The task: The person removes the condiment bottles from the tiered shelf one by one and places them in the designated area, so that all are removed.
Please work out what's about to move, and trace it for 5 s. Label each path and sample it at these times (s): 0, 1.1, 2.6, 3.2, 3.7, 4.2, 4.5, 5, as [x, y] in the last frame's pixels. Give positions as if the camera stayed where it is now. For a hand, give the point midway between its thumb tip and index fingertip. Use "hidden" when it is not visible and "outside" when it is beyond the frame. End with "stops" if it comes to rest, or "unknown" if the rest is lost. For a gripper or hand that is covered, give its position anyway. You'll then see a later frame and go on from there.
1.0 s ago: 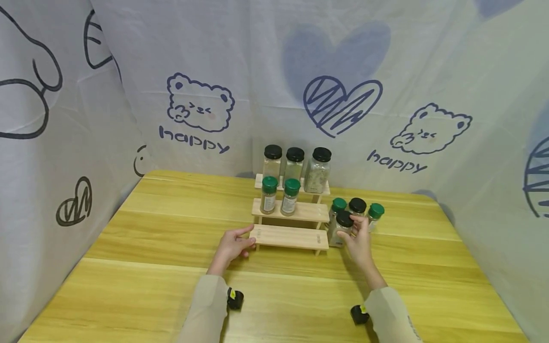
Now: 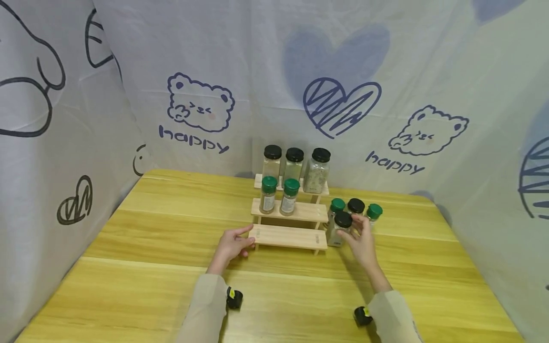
green-capped spice bottle: [289, 196] [289, 196] [289, 196] [289, 196] [289, 196] [290, 198] [292, 199] [301, 206]
right hand: [339, 220] [334, 215] [299, 196] [287, 190] [286, 190] [288, 192] [291, 192] [300, 197]

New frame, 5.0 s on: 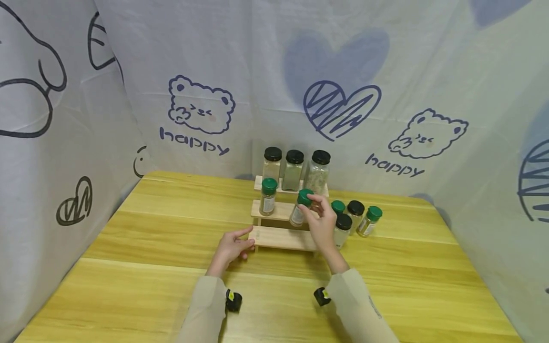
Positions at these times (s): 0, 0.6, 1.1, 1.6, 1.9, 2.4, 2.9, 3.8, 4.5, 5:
green-capped spice bottle: [301, 208] [308, 216] [316, 224] [322, 234] [327, 240] [339, 245] [350, 243] [357, 235] stops
right hand: [300, 199] [308, 208] [315, 217] [322, 226] [328, 232] [338, 237] [350, 235] [355, 228] stops

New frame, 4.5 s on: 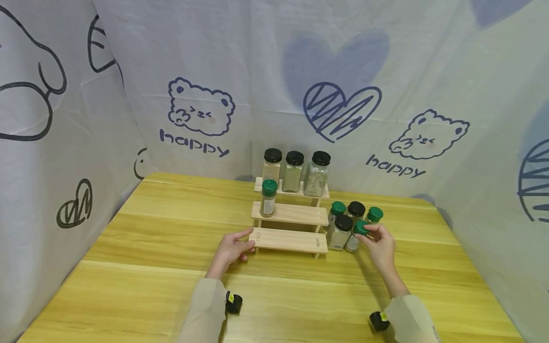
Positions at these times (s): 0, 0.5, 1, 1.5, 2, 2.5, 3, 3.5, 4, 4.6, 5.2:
right hand: [352, 227] [352, 229] [355, 229] [361, 233] [358, 240] [343, 241] [329, 238] [318, 229] [306, 218] [292, 204] [279, 191]

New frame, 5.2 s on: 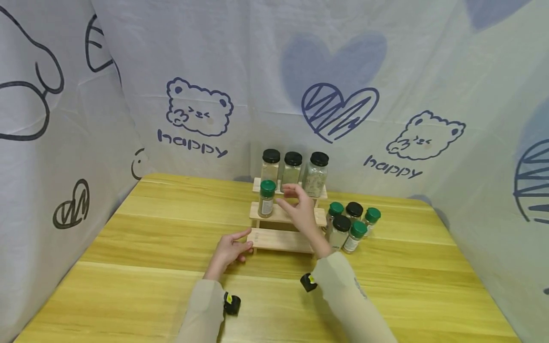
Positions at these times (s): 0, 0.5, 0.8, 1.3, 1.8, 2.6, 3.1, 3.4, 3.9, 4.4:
green-capped spice bottle: [267, 198] [267, 198] [266, 198] [269, 201] [273, 205] [284, 215] [294, 222] [299, 227] [311, 236] [322, 244]
right hand: [277, 192] [268, 189] [266, 191] [270, 192] [273, 193] [285, 203] [295, 210] [301, 215] [312, 223] [324, 232]

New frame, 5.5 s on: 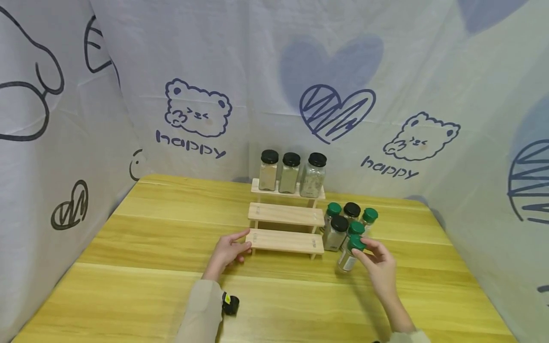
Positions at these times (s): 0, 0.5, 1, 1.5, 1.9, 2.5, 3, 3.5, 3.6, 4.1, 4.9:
green-capped spice bottle: [351, 253] [367, 249] [372, 238] [370, 235] [369, 236] [369, 236] stops
right hand: [352, 242] [368, 238] [370, 227] [368, 224] [367, 225] [366, 225] [375, 225] [378, 229] [375, 230] [363, 235] [335, 232]

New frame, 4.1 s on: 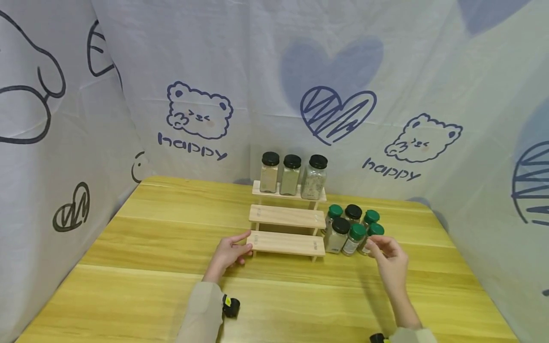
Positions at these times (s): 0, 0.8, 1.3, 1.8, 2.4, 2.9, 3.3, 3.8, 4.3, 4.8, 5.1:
right hand: [364, 237] [336, 234] [322, 224] [318, 208] [318, 183] [317, 168] [314, 164] [311, 166] [311, 169] [314, 172] [317, 175]

